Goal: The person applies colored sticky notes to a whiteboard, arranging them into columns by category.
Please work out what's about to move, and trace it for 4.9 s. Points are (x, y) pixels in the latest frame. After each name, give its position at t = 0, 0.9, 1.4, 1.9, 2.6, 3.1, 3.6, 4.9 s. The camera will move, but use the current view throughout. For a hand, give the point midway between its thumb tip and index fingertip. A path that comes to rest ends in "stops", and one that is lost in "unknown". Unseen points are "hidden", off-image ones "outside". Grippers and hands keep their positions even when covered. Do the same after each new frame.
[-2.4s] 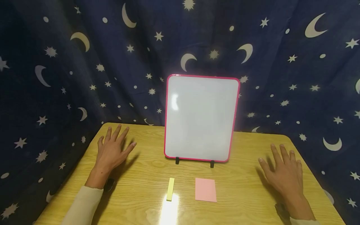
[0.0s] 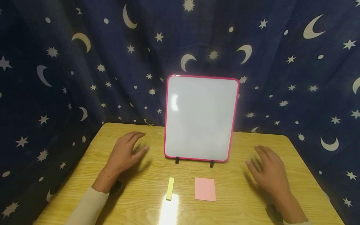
left hand: (146, 142) (156, 148) (164, 154) (171, 161) (180, 169) (186, 175) (191, 180) (199, 194)
right hand: (253, 155) (246, 159) (241, 161) (236, 164) (229, 170) (224, 173) (219, 176) (210, 191)

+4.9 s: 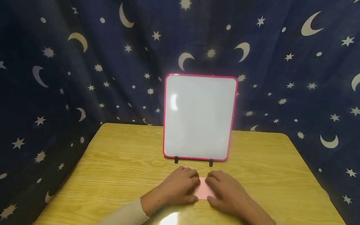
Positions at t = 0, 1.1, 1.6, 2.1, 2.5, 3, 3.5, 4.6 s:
pink square sticky note: (204, 189) (204, 188) (202, 186) (202, 186) (204, 185) (205, 184) stops
left hand: (198, 194) (199, 196) (198, 192) (198, 191) (199, 189) (202, 190) (203, 200) (205, 210)

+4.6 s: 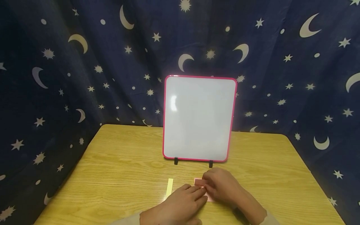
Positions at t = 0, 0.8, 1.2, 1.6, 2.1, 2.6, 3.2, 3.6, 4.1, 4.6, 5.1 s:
pink square sticky note: (203, 182) (203, 180) (204, 178) (204, 178) (204, 176) (205, 174) (205, 156) (206, 145) (209, 139) (213, 132) (216, 124)
right hand: (207, 187) (209, 183) (209, 181) (209, 179) (209, 176) (210, 174) (211, 159) (213, 149) (216, 142) (219, 135) (221, 127)

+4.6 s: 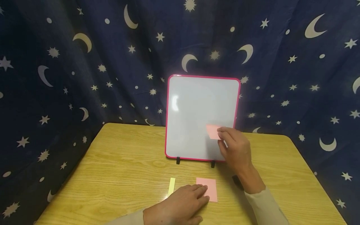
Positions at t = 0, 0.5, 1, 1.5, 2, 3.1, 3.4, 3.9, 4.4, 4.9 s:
pink square sticky note: (216, 132) (219, 125) (218, 118) (220, 112) stops
right hand: (222, 135) (224, 127) (224, 122) (224, 116) (221, 113) stops

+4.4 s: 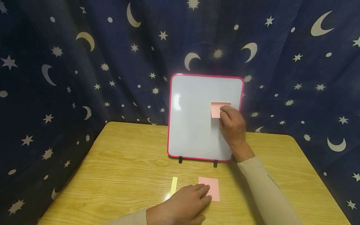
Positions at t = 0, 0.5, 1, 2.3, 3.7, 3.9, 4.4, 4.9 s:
left hand: (207, 209) (207, 209) (207, 209) (207, 209) (212, 183) (213, 171) (220, 150) (225, 134)

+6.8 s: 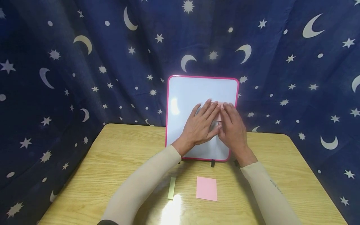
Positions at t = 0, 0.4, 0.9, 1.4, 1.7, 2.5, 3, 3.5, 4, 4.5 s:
left hand: (221, 116) (217, 116) (213, 116) unknown
right hand: (222, 115) (223, 116) (223, 115) (223, 115) (223, 116) (222, 117) (223, 123) (222, 131) (219, 141) (216, 152)

